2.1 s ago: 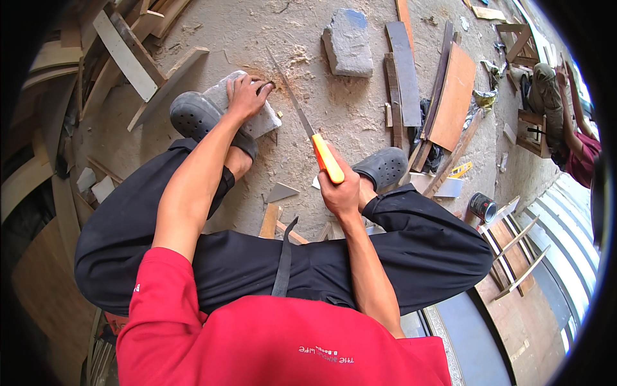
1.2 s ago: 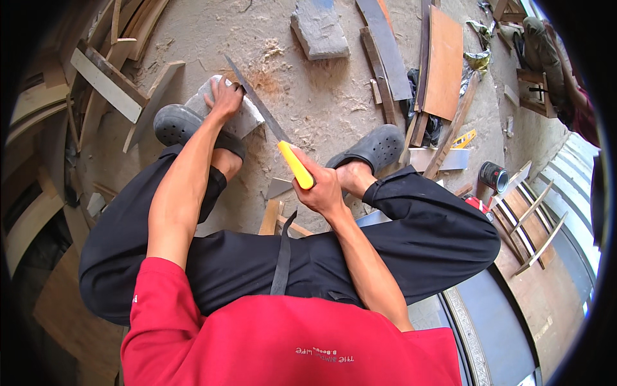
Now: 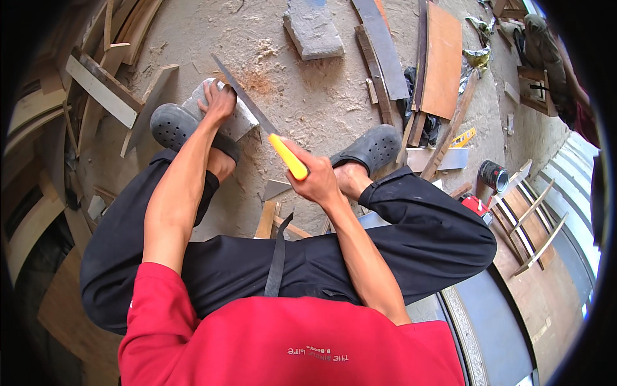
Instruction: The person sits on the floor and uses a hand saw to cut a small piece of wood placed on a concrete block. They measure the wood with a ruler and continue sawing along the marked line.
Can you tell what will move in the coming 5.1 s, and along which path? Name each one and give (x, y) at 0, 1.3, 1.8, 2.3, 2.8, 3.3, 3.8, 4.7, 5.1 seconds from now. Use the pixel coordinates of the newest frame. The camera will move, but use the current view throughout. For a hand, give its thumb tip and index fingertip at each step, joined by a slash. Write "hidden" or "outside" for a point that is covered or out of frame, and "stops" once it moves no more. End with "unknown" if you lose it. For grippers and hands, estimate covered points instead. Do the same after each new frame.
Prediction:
hand saw with yellow-orange handle: (266, 126) (275, 133) (271, 129) (269, 128) (272, 127) (272, 128) (261, 115) (268, 126) (249, 108)
right hand: (290, 168)/(286, 137) (297, 173)/(293, 141) (291, 167)/(286, 134) (291, 170)/(287, 138) (294, 166)/(289, 135) (296, 166)/(294, 135) (285, 158)/(278, 125) (292, 167)/(286, 135) (278, 152)/(272, 120)

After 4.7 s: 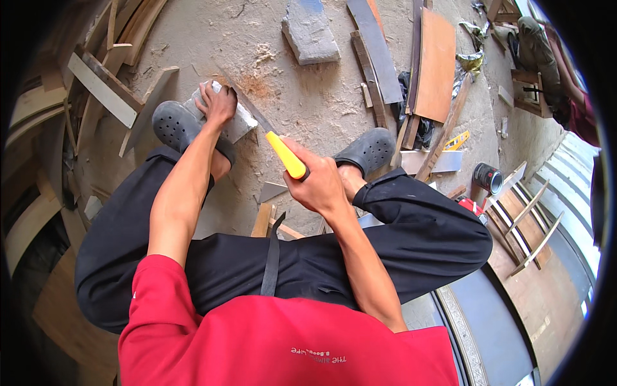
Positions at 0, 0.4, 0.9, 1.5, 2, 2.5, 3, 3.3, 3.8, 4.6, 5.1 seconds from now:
hand saw with yellow-orange handle: (265, 126) (247, 109) (261, 121) (323, 143) (316, 131) (305, 126) (285, 121) (295, 120) (256, 118) (247, 108) (248, 109)
left hand: (232, 88)/(228, 85) (235, 87)/(230, 86) (237, 86)/(231, 87) (243, 87)/(242, 83) (247, 76)/(246, 77) (252, 78)/(251, 80) (246, 85)/(243, 86) (256, 81)/(248, 82) (243, 91)/(238, 90) (230, 95)/(229, 92) (229, 94)/(226, 94)
right hand: (289, 166)/(283, 135) (274, 152)/(269, 121) (284, 161)/(281, 128) (343, 189)/(345, 158) (333, 175)/(338, 146) (324, 170)/(327, 140) (307, 164)/(311, 135) (312, 162)/(315, 135) (274, 156)/(273, 124) (263, 151)/(262, 117) (262, 152)/(263, 118)

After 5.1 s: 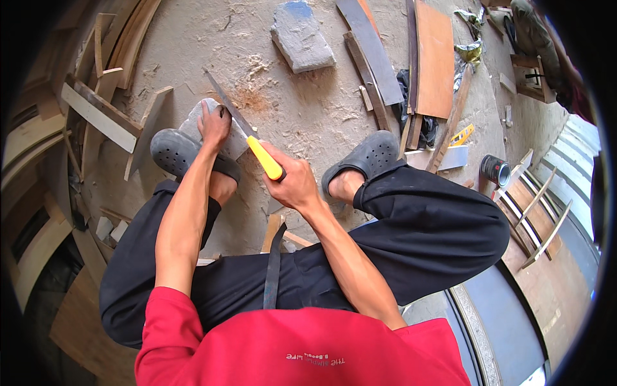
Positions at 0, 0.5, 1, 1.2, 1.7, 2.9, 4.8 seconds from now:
hand saw with yellow-orange handle: (246, 131) (272, 162) (252, 139) (255, 145) (251, 135) (267, 158) (278, 153)
brown wood strip with white smudges: (224, 111) (229, 109) (225, 109) (222, 109) (223, 109) (227, 109) (243, 116)
left hand: (228, 110)/(225, 109) (232, 110)/(229, 111) (228, 106)/(226, 106) (228, 109)/(227, 109) (227, 108)/(226, 108) (228, 110)/(222, 113) (250, 121)/(235, 111)
right hand: (265, 173)/(262, 139) (294, 201)/(291, 171) (273, 180)/(270, 150) (275, 185)/(272, 154) (275, 180)/(270, 148) (288, 199)/(285, 168) (299, 192)/(297, 162)

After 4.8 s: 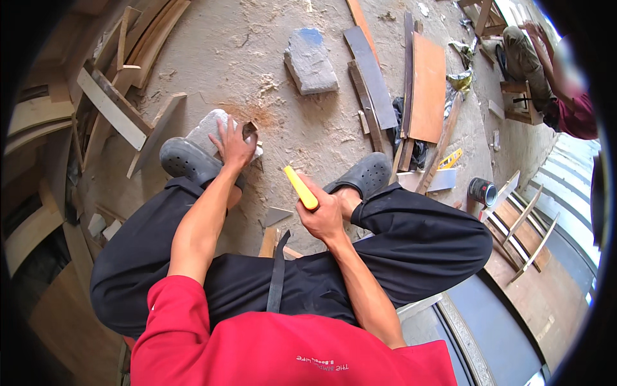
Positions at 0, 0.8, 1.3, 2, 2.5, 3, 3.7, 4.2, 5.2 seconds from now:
hand saw with yellow-orange handle: (283, 163) (282, 167) (278, 156) (276, 154) (296, 158) (308, 161) (327, 171) (273, 179) (297, 155)
brown wood strip with white smudges: (249, 130) (239, 131) (243, 131) (243, 127) (241, 125) (245, 124) (252, 124) (224, 148) (210, 165)
left hand: (255, 135)/(241, 125) (246, 130)/(238, 124) (249, 131)/(238, 123) (248, 129)/(237, 124) (247, 128)/(239, 119) (261, 122)/(259, 123) (257, 135)/(253, 114) (258, 171)/(251, 170) (221, 175)/(204, 163)
right hand: (300, 200)/(301, 172) (293, 204)/(293, 174) (292, 191)/(292, 164) (294, 192)/(292, 165) (310, 192)/(311, 165) (323, 193)/(326, 167) (340, 201)/(346, 173) (286, 198)/(294, 170) (305, 203)/(299, 168)

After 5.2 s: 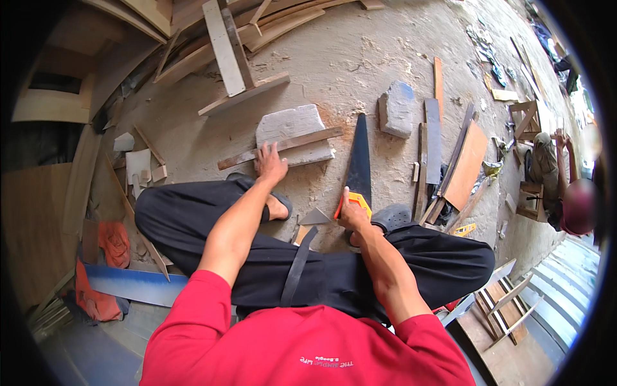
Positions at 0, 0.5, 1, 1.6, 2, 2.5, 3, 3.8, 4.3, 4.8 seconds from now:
brown wood strip with white smudges: (281, 147) (282, 147) (291, 110) (307, 136) (300, 157) (322, 158) (330, 155) (344, 146) (322, 146) (321, 149)
short dark wood strip: (422, 171) (422, 171) (422, 150) (412, 126) (411, 165) (413, 173) (419, 167) stops
long light-brown wood strip: (467, 206) (467, 206) (467, 206) (467, 206) (467, 206) (467, 206) (461, 217) (428, 138) (338, 119) (335, 123)
left hand: (285, 160)/(275, 143) (278, 155)/(277, 141) (292, 122)/(286, 109) (308, 114)/(295, 113) (309, 133)/(306, 139) (333, 133)/(329, 140) (344, 134)/(340, 141) (351, 121)/(353, 133) (330, 130)/(332, 131) (330, 132)/(331, 130)
right hand: (343, 218)/(350, 187) (403, 191)/(411, 189) (418, 189)/(426, 188) (404, 157)/(399, 159) (397, 195)/(409, 189) (405, 211)/(415, 205) (417, 243)/(424, 251) (410, 160)/(401, 167) (333, 166)/(336, 167) (327, 176)/(329, 170)

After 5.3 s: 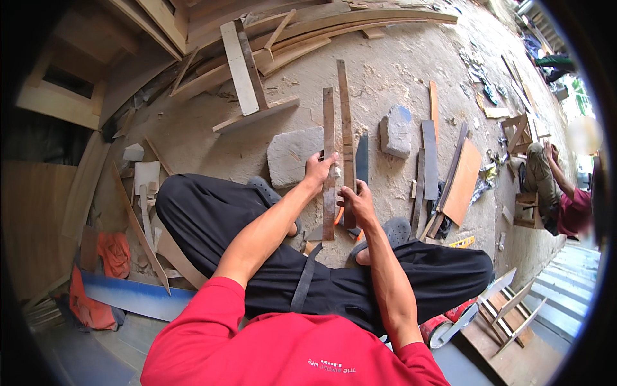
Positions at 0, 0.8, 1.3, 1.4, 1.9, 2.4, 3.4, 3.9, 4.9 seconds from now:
brown wood strip with white smudges: (329, 164) (295, 154) (266, 164) (268, 165) (273, 162) (304, 160) (332, 158) (327, 154) (327, 148)
long light-brown wood strip: (347, 137) (451, 177) (448, 171) stops
dark wood strip with pale patches: (252, 67) (252, 67) (252, 67) (252, 67) (252, 70) (314, 121) (345, 151) (342, 149) (341, 140)
left hand: (336, 154)/(336, 155) (298, 138)/(297, 144) (268, 154)/(271, 158) (268, 155)/(273, 159) (274, 153)/(278, 156) (311, 141)/(308, 145) (339, 132)/(337, 136) (334, 131)/(331, 133) (335, 127)/(333, 129)
right hand: (343, 186)/(347, 181) (435, 223)/(447, 223) (288, 132)/(290, 121) (274, 117)/(279, 104) (273, 112)/(271, 111) (324, 173)/(322, 171) (346, 208)/(342, 201) (343, 207)/(337, 193) (335, 225)/(336, 192)

